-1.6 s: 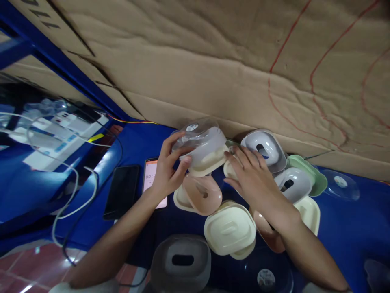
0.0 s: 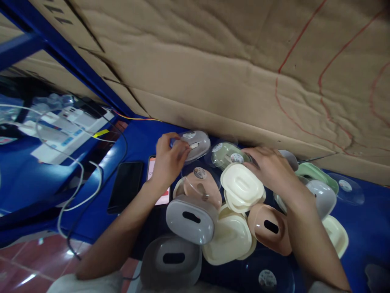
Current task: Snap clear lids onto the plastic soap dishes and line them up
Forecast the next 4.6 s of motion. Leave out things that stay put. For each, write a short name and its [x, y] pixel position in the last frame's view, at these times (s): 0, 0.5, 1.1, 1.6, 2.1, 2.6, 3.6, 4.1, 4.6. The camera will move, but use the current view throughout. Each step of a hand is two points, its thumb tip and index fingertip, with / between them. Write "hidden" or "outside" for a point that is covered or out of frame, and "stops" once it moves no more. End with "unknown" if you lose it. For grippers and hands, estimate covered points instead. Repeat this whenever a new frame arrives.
pink soap dish tray: [271, 229] [271, 229] [271, 229] [271, 229] [271, 229] [263, 248] [260, 158] stops
gray soap dish tray: [172, 260] [172, 260] [172, 260] [172, 260] [172, 260] [201, 255] [227, 171] [230, 166] [230, 166]
gray soap dish tray: [194, 146] [192, 146] [195, 144] [211, 144] [188, 150] stops
gray soap dish tray: outside outside outside outside outside outside outside outside [256, 261]
green soap dish tray: [229, 157] [228, 160] [226, 167] [265, 171] [265, 171] [265, 171] hidden hidden hidden
clear plastic lid: outside outside outside outside outside outside outside [380, 289] [327, 250]
left hand: [189, 148]/[188, 145] [191, 160]/[193, 149] [190, 152]/[194, 149] [198, 159]/[206, 153] [168, 235]/[184, 209] [192, 267]/[212, 248] [233, 198]/[241, 179] outside/[284, 274] outside/[232, 215]
right hand: [246, 162]/[240, 153] [241, 164]/[236, 148] [227, 181]/[222, 167] [273, 151]/[266, 133] unknown

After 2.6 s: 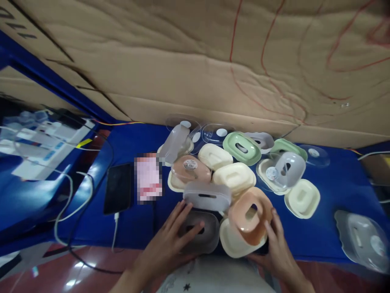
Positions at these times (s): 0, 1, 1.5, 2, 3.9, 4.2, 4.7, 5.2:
pink soap dish tray: [191, 173] [191, 173] [191, 173] [191, 173] [191, 173] [191, 173] [182, 184] [184, 192]
pink soap dish tray: [251, 215] [236, 138] stops
gray soap dish tray: [198, 231] [210, 155] [214, 151] stops
gray soap dish tray: [362, 240] [362, 240] [293, 226] [235, 215] [271, 134] stops
cream soap dish base: [178, 183] [178, 183] [178, 183] [178, 183] [178, 183] [178, 183] [180, 189] [182, 196]
cream soap dish base: hidden hidden hidden [237, 221] [194, 137] [190, 136] [154, 144] [143, 138]
clear plastic lid: [259, 237] [259, 237] [259, 237] [259, 237] [259, 237] [258, 199] [262, 203] [262, 203]
clear plastic lid: [366, 238] [366, 238] [319, 213] [285, 194] hidden hidden hidden hidden
left hand: [193, 245]/[205, 221] [216, 175]/[219, 156] [253, 246]/[264, 225] [240, 245]/[217, 189] [189, 145]/[174, 127] [179, 148]/[172, 131] [182, 206]/[183, 193] unknown
right hand: [251, 245]/[263, 223] [299, 181]/[310, 157] unknown

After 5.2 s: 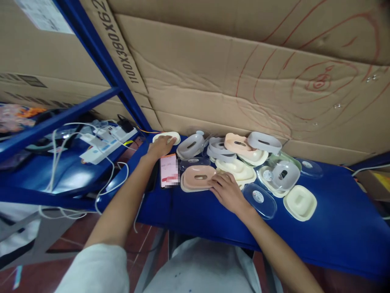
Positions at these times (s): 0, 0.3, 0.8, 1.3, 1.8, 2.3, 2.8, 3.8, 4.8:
pink soap dish tray: [198, 177] [213, 190] [233, 210] [217, 213] [223, 208] [225, 209] [220, 209] [334, 225] [333, 226]
gray soap dish tray: [191, 146] [191, 146] [191, 146] [191, 146] [191, 146] [191, 146] [191, 146] [192, 146] [214, 208]
cream soap dish base: [194, 186] [195, 195] [217, 219] [217, 218] [218, 217] hidden hidden hidden hidden
clear plastic lid: [194, 164] [194, 164] [194, 164] [194, 164] [200, 168] [225, 201] [221, 204] [337, 222] [337, 223]
right hand: [210, 187]/[207, 182] [223, 202]/[220, 196] [244, 229]/[239, 220] [230, 237]/[217, 227] [231, 231]/[228, 221] [233, 227]/[238, 206] [232, 227]/[231, 210] [325, 233]/[357, 229] [237, 202]/[233, 194]

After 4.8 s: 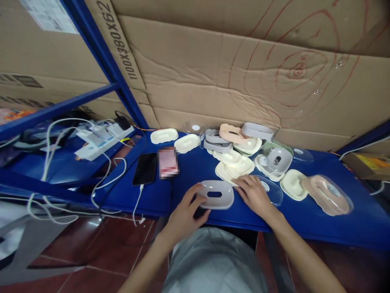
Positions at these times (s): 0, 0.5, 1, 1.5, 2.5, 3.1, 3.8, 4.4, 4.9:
gray soap dish tray: [214, 195] [215, 186] [219, 188] [218, 189] [219, 195] [218, 196] [219, 197] [275, 170] [342, 164]
cream soap dish base: [229, 174] [223, 199] [222, 204] [221, 202] hidden hidden hidden hidden hidden
clear plastic lid: [268, 190] [268, 190] [268, 190] [268, 190] [269, 194] [216, 193] [218, 195] [275, 168] [342, 163]
left hand: [206, 209]/[207, 204] [206, 198]/[207, 192] [209, 202]/[211, 196] [211, 207]/[215, 197] [210, 209]/[215, 191] [212, 211]/[210, 184] [212, 210]/[213, 185] [211, 207]/[212, 186] [212, 197]/[218, 185]
right hand: [236, 187]/[232, 180] [236, 208]/[227, 204] [237, 209]/[233, 200] [238, 203]/[232, 194] [271, 207]/[274, 188] [223, 212]/[220, 190] [226, 213]/[222, 193] [277, 186]/[289, 167] [326, 159]/[346, 163]

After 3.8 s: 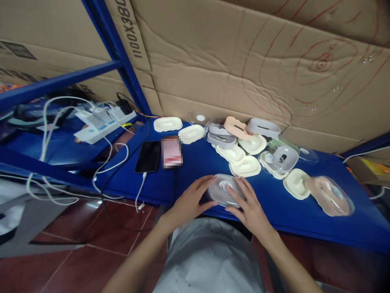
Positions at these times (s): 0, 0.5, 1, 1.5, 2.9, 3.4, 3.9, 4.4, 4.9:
gray soap dish tray: [221, 140] [221, 140] [221, 140] [221, 140] [219, 182] [219, 183] [219, 184] [220, 185] [223, 188]
gray soap dish tray: [225, 190] [286, 168] [349, 168] [345, 172] [344, 178] stops
cream soap dish base: [230, 152] [230, 152] [230, 152] [227, 159] [219, 191] hidden hidden hidden hidden
clear plastic lid: [225, 188] [286, 165] [349, 166] [345, 171] [346, 175] stops
clear plastic lid: hidden hidden hidden hidden hidden hidden [198, 121] [229, 167] [225, 186]
left hand: [216, 203]/[218, 178] [214, 199]/[218, 179] [216, 190]/[223, 179] [221, 168]/[224, 168] [210, 195]/[215, 181] [211, 196]/[216, 188] [212, 197]/[217, 188] [212, 197]/[212, 176] [213, 201]/[215, 177]
right hand: [229, 206]/[227, 187] [283, 184]/[299, 166] [332, 161]/[352, 167] [316, 169]/[320, 159] [233, 199]/[224, 189] [228, 203]/[222, 193] [205, 129]/[199, 130] [246, 164]/[239, 159] [238, 202]/[235, 182]

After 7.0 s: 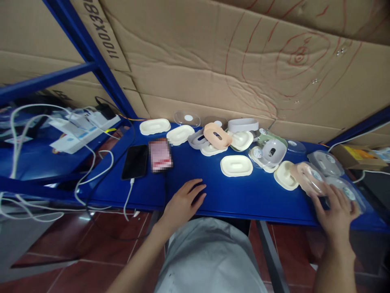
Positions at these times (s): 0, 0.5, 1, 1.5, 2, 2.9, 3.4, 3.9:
pink soap dish tray: [309, 179] [303, 172] [305, 169] stops
pink soap dish tray: [218, 135] [218, 135] [218, 135] [218, 135] [219, 142] [202, 183] [204, 182] [208, 181]
cream soap dish base: [286, 175] [286, 175] [283, 176] [246, 183] stops
cream soap dish base: [236, 166] [236, 166] [216, 179] [207, 181] [208, 183] hidden hidden hidden
clear plastic lid: [312, 177] [306, 169] [308, 167] stops
left hand: [203, 194]/[207, 187] [232, 193]/[237, 177] [208, 197]/[212, 188] [202, 192]/[203, 190] [201, 194]/[202, 179] [196, 197]/[199, 179] [187, 161]/[192, 153] [179, 140]/[179, 138]
right hand: [315, 196]/[323, 183] [299, 181]/[315, 173] [274, 188]/[276, 182] [264, 195]/[249, 180] [225, 148]/[225, 152] [211, 200]/[202, 191] [213, 198]/[204, 190] [215, 197]/[207, 189]

